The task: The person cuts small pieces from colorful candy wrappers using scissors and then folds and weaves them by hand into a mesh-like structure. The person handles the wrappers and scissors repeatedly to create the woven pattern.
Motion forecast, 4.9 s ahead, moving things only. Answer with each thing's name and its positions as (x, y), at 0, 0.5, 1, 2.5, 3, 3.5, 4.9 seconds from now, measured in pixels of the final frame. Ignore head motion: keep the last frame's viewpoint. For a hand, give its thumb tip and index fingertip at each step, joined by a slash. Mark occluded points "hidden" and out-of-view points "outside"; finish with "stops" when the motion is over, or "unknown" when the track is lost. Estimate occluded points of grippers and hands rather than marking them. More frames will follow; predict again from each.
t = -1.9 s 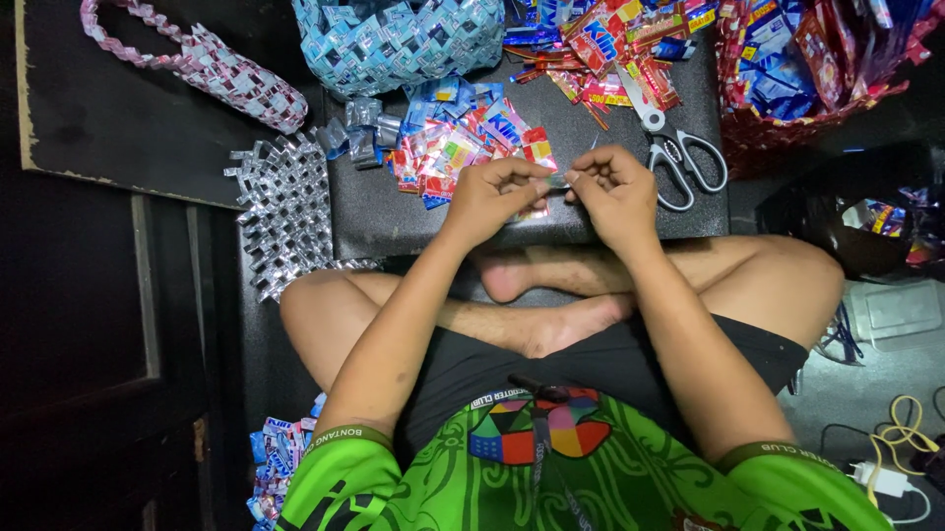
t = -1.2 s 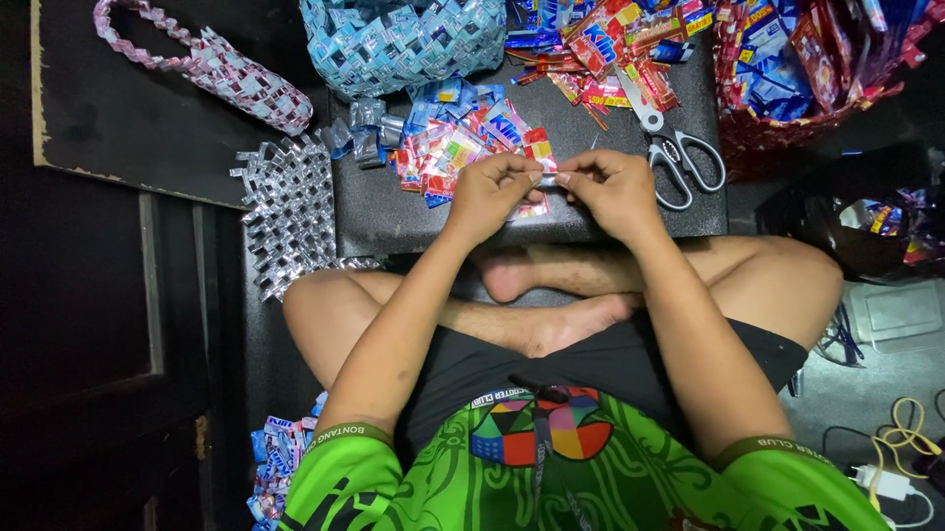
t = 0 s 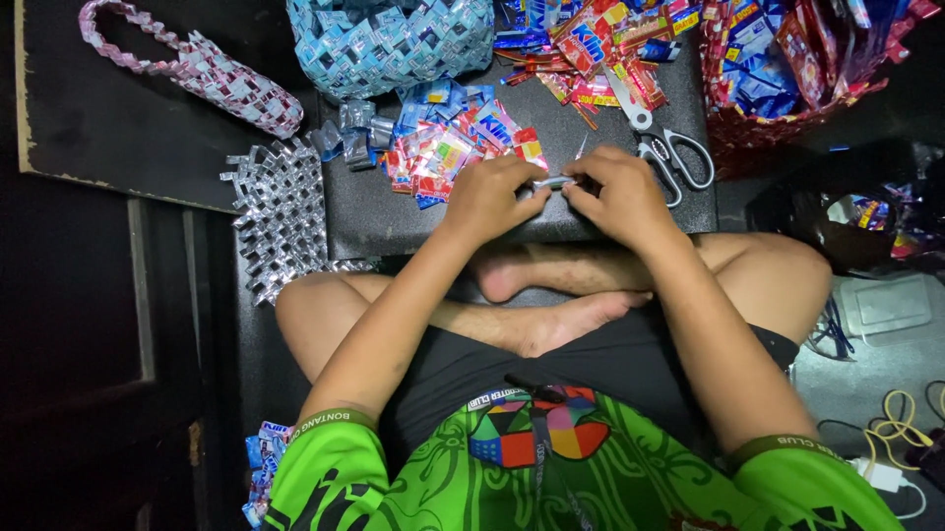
folded silver wrapper strip: (554, 183) (559, 183) (565, 186) (562, 204) (559, 203) (564, 204) (560, 196)
left hand: (546, 188)/(544, 175) (544, 193)/(545, 187) (555, 204)/(554, 203) (547, 189)/(543, 194) (547, 198)/(546, 197) (550, 201)/(545, 205) (553, 243)/(564, 213)
right hand: (569, 183)/(564, 169) (570, 188)/(571, 175) (617, 159)/(663, 121) (569, 194)/(586, 197) (563, 192)/(581, 194) (574, 194)/(582, 191) (629, 135)/(670, 132)

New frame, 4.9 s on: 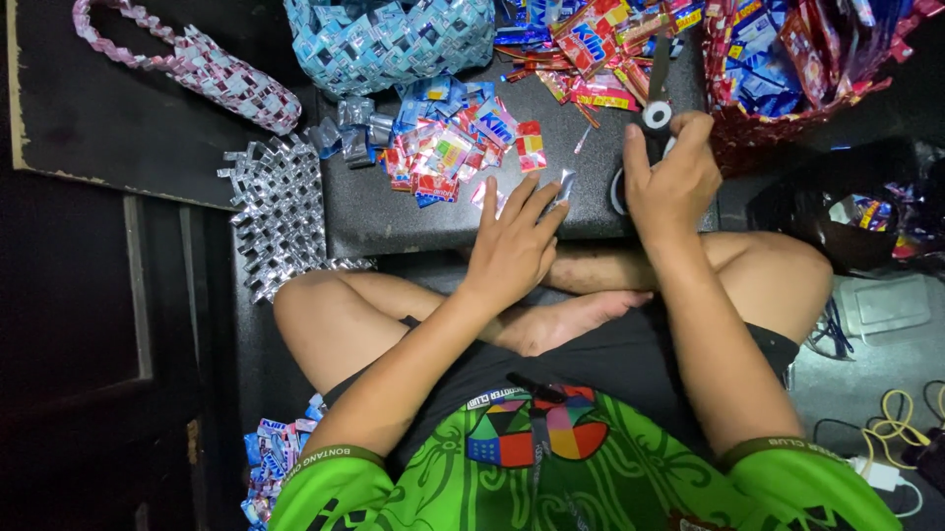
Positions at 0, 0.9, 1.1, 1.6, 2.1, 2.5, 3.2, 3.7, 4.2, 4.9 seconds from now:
gray and black scissors: (656, 128) (575, 83) (609, 109) (654, 119) stops
folded silver wrapper strip: (563, 190) (556, 192) (561, 195) (573, 210) (566, 214) (573, 221) (551, 221) stops
left hand: (555, 239)/(566, 208) (544, 249)/(565, 204) (569, 239)/(568, 210) (562, 221)/(559, 211) (565, 218)/(569, 200) (564, 227)/(563, 206) (537, 212)/(529, 210) (547, 211)/(541, 198) (556, 222)/(540, 215) (550, 224)/(540, 224)
right hand: (632, 129)/(674, 126) (557, 84)/(594, 86) (589, 107)/(624, 107) (643, 127)/(660, 126) (585, 205)/(574, 205) (589, 208)/(574, 208) (555, 236)/(564, 221) (560, 235)/(560, 214) (561, 235)/(553, 210) (554, 238)/(550, 217)

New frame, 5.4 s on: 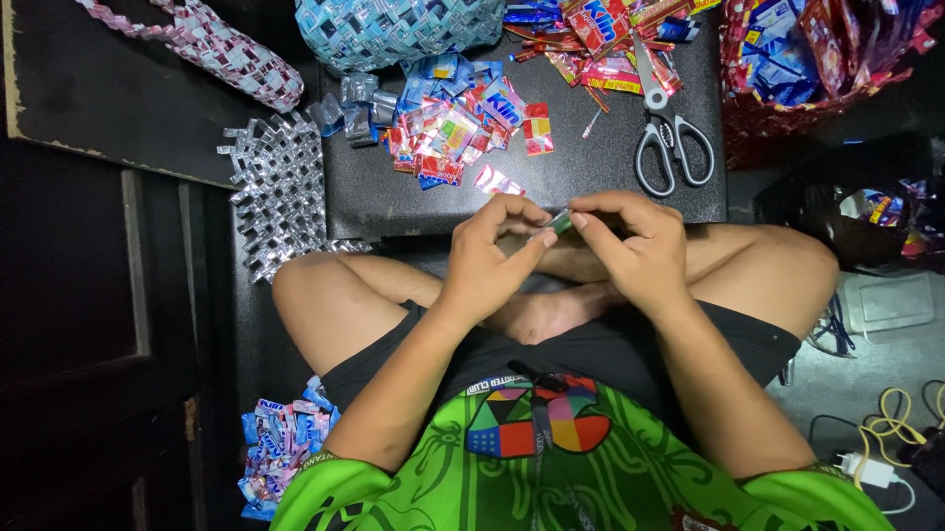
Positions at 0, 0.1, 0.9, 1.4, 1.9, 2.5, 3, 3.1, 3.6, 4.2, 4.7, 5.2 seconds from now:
folded silver wrapper strip: (560, 223) (559, 223) (551, 235) (549, 227) (548, 230) (537, 227) (535, 224) (534, 226) (531, 222) (550, 218) (549, 228) (544, 228)
left hand: (548, 237)/(541, 217) (550, 238)/(541, 222) (550, 244)/(548, 228) (539, 228)/(537, 213) (540, 231)/(536, 212) (552, 250)/(551, 206) (552, 240)/(553, 203) (552, 240)/(553, 202) (550, 235)/(553, 199) (534, 217)/(557, 200) (532, 221)/(557, 205) (535, 219)/(552, 209)
right hand: (577, 213)/(570, 205) (577, 218)/(570, 208) (555, 244)/(557, 244) (560, 236)/(560, 234) (555, 237)/(555, 239) (566, 235)/(560, 239) (563, 232)/(567, 225) (562, 234)/(563, 227) (564, 240)/(564, 233) (561, 225)/(563, 216) (558, 233)/(560, 233) (561, 238)/(556, 232)

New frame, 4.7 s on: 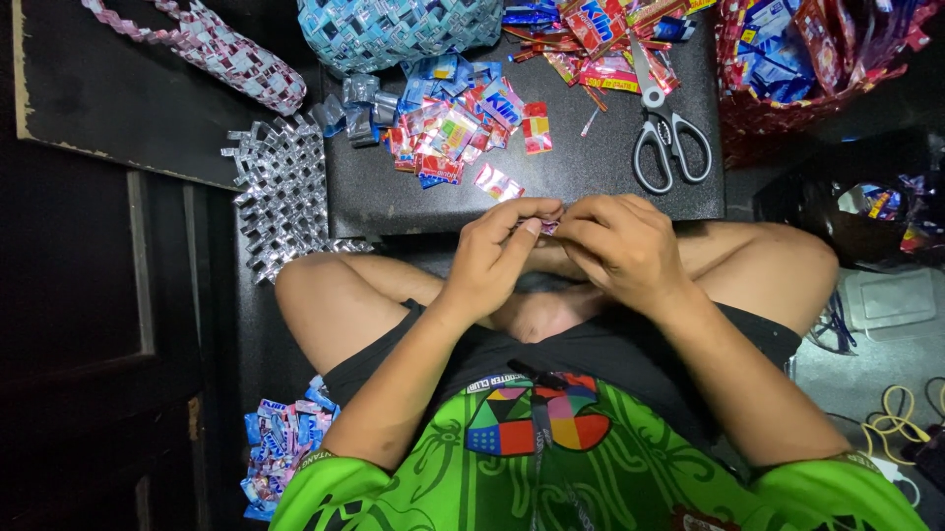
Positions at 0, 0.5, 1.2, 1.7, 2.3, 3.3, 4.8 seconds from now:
folded silver wrapper strip: (548, 226) (543, 227) (541, 225) (540, 222) (535, 218) (529, 215) (558, 190)
left hand: (531, 219)/(555, 203) (534, 218)/(551, 207) (532, 209)/(552, 203) (533, 228)/(556, 204) (535, 224)/(552, 200) (519, 195)/(526, 184) (550, 199)/(548, 184)
right hand: (557, 231)/(559, 231) (560, 236)/(555, 230) (549, 243)/(555, 223) (554, 241)/(560, 224) (555, 225)/(560, 214) (534, 233)/(542, 227) (568, 202)/(573, 187)

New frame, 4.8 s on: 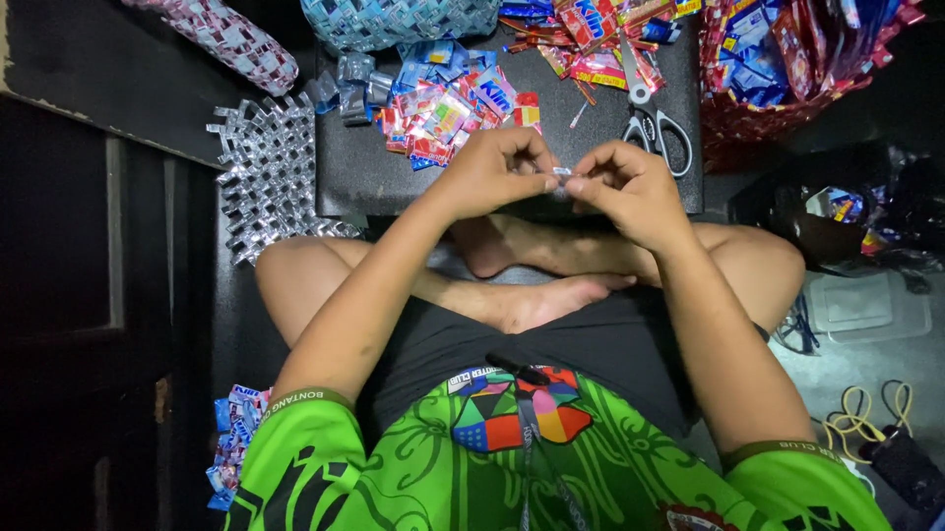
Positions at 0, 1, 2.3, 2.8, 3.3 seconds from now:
folded silver wrapper strip: (561, 177) (549, 190) (545, 178) (541, 169) (534, 170)
left hand: (553, 184)/(552, 170) (546, 206)/(538, 192) (542, 188)/(539, 158) (540, 179)/(537, 140) (533, 178)/(528, 149)
right hand: (569, 190)/(575, 175) (566, 198)/(567, 200) (556, 178)/(553, 173) (562, 169)/(555, 161) (549, 186)/(551, 163)

